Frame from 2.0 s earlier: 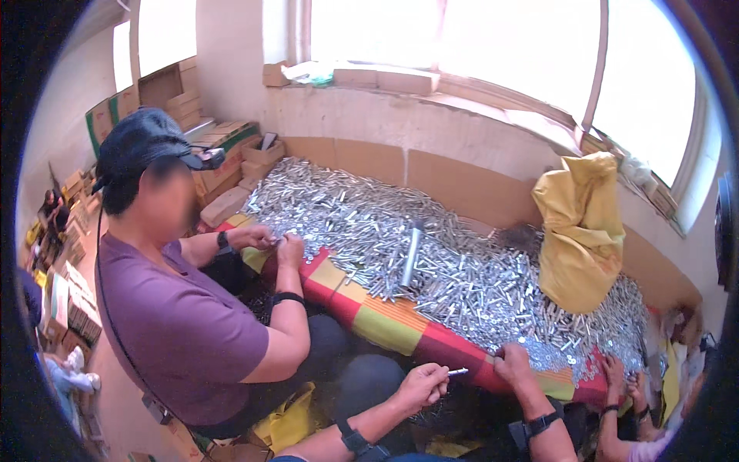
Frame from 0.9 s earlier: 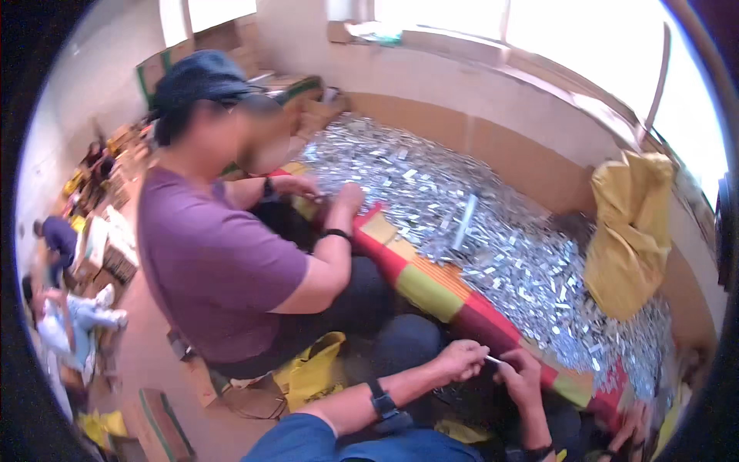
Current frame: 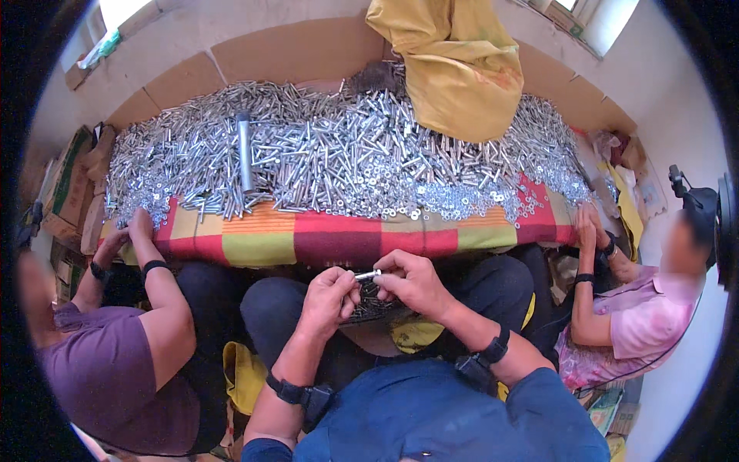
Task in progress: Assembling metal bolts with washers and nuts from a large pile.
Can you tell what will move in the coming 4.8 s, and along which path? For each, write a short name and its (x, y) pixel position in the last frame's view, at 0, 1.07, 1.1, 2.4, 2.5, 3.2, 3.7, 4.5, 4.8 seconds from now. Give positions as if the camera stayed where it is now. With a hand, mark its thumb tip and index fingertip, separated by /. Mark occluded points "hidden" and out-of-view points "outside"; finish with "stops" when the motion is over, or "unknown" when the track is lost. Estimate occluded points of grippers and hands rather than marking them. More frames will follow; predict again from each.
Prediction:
silver sleeved anchor bolt: hidden hidden hidden (433, 209) (413, 224) (359, 282) (354, 307) (374, 283) (368, 278)
left hand: (349, 271)/(353, 286) (347, 273)/(351, 291) (348, 274)/(352, 291) (344, 267)/(363, 281) (342, 264)/(362, 278) (330, 260)/(362, 275) (350, 267)/(370, 288) (355, 274)/(362, 296) (354, 273)/(359, 292)
right hand: (381, 275)/(379, 272) (377, 279)/(379, 269) (376, 279)/(379, 271) (436, 203)/(433, 195) (420, 223)/(414, 213) (364, 272)/(360, 267) (366, 294)/(364, 294) (376, 281)/(372, 278) (411, 233)/(412, 232)

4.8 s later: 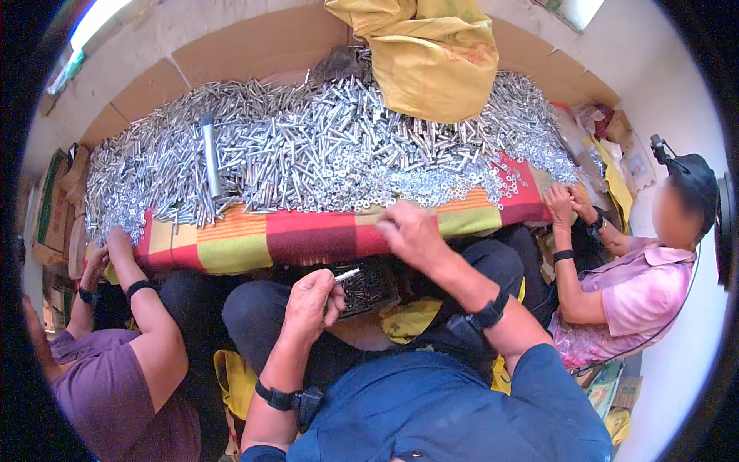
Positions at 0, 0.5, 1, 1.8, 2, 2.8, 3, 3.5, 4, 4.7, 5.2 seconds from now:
right hand: (387, 224)/(389, 223) (400, 206)/(401, 204) (396, 210)/(396, 206) (356, 256)/(355, 252) (351, 259)/(349, 257) (359, 246)/(360, 240) (382, 214)/(388, 208) (362, 251)/(359, 249) (351, 268)/(349, 261) (349, 278)/(358, 270) (353, 280)/(353, 269)

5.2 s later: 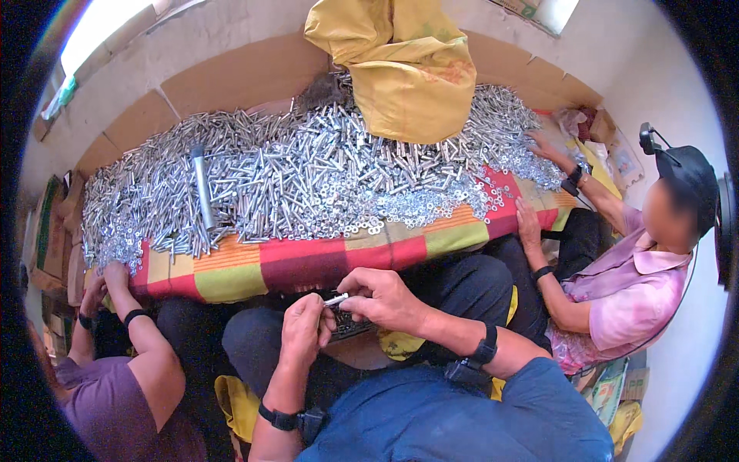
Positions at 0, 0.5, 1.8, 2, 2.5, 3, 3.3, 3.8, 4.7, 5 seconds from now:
silver sleeved anchor bolt: (336, 299) (347, 310) hidden hidden hidden hidden hidden hidden hidden hidden
silver sleeved anchor bolt: hidden hidden (340, 288) (331, 296) (322, 315) (330, 310) (334, 304) (339, 297) stops
left hand: (320, 296)/(327, 313) (325, 300)/(334, 317) (296, 288)/(327, 297) (296, 287)/(327, 295) (301, 286)/(335, 300) (308, 291)/(326, 305) (322, 297)/(336, 319) stops
right hand: (345, 304)/(344, 293) (394, 235)/(397, 232) (341, 285)/(336, 278) (331, 294)/(330, 291) (327, 300)/(326, 299) (345, 297)/(344, 297) (342, 298)/(342, 298) (385, 230)/(386, 225) stops

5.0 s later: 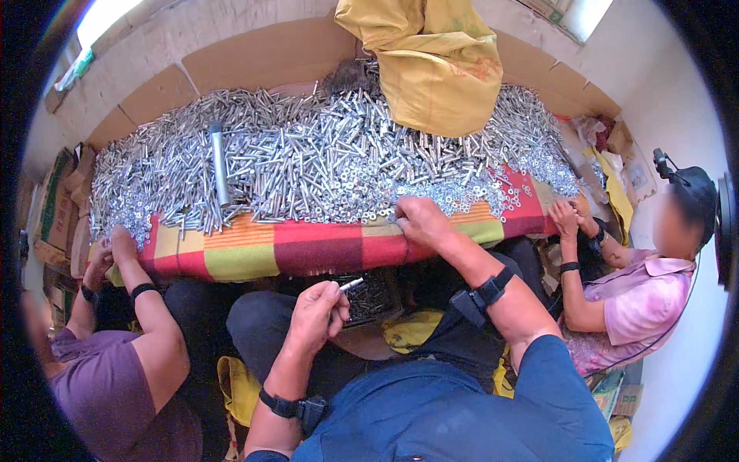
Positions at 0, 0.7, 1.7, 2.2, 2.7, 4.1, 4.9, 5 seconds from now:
right hand: (402, 218)/(402, 213) (396, 223)/(395, 221) (350, 271)/(353, 270) (356, 266)/(354, 268) (366, 234)/(369, 231) (357, 275)/(353, 267) (357, 278)/(356, 281) (355, 276)/(359, 282)

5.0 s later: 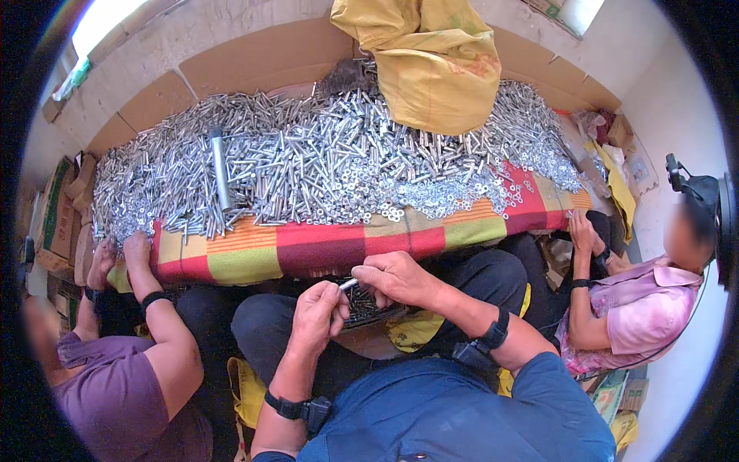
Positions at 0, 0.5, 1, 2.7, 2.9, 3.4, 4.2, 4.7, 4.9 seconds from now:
small bunch of steel bolts: hidden hidden hidden (326, 310) (326, 310) (326, 309) (328, 315) (319, 324) (317, 323)
left hand: (333, 284)/(343, 302) (333, 283)/(343, 301) (335, 284)/(342, 301) (330, 282)/(340, 293) (328, 281)/(336, 291) (321, 279)/(334, 286) (324, 284)/(336, 288) (312, 293)/(327, 297) (311, 294)/(326, 299)
right hand: (357, 277)/(361, 283) (361, 294)/(361, 282) (360, 278)/(362, 282) (368, 272)/(374, 264) (375, 269)/(380, 261) (385, 269)/(389, 260) (364, 225)/(366, 209) (308, 146)/(305, 133) (302, 144)/(296, 131)

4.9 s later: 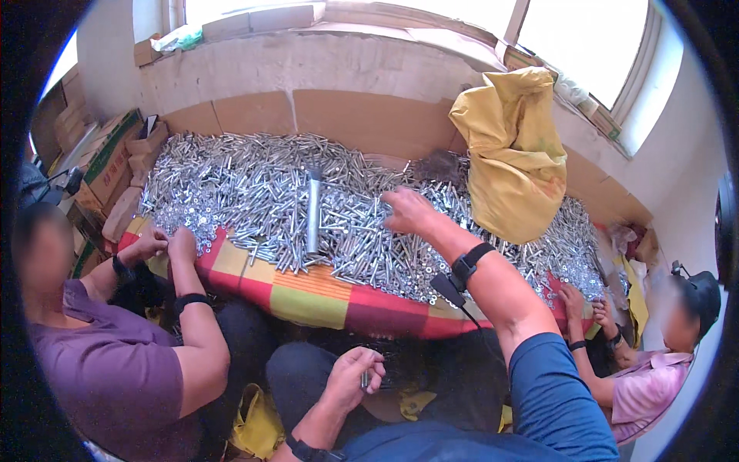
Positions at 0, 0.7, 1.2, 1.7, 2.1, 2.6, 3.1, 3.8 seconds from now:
small bunch of steel bolts: (365, 378) (371, 372) (375, 368) (392, 375) (396, 377) (388, 365) stops
silver metal sleeve: hidden hidden (391, 363) (405, 355) (416, 349) (429, 341) (434, 345) (443, 342)
bare steel bolt: hidden hidden (380, 354) (404, 350) (409, 358) (411, 352) (414, 353) (417, 358)
left hand: (368, 352)/(379, 359) (365, 352)/(375, 359) (361, 334)/(390, 347) (389, 343)/(409, 362) (402, 349)/(415, 363) (405, 358)/(408, 365) (408, 359)/(409, 364) (411, 364)/(409, 369)
right hand: (390, 215)/(387, 201) (407, 216)/(410, 214) (391, 347)/(391, 344) (407, 356)/(398, 350) (419, 345)/(416, 346) (437, 342)/(427, 336) (442, 347)/(436, 341) (446, 351)/(448, 343)

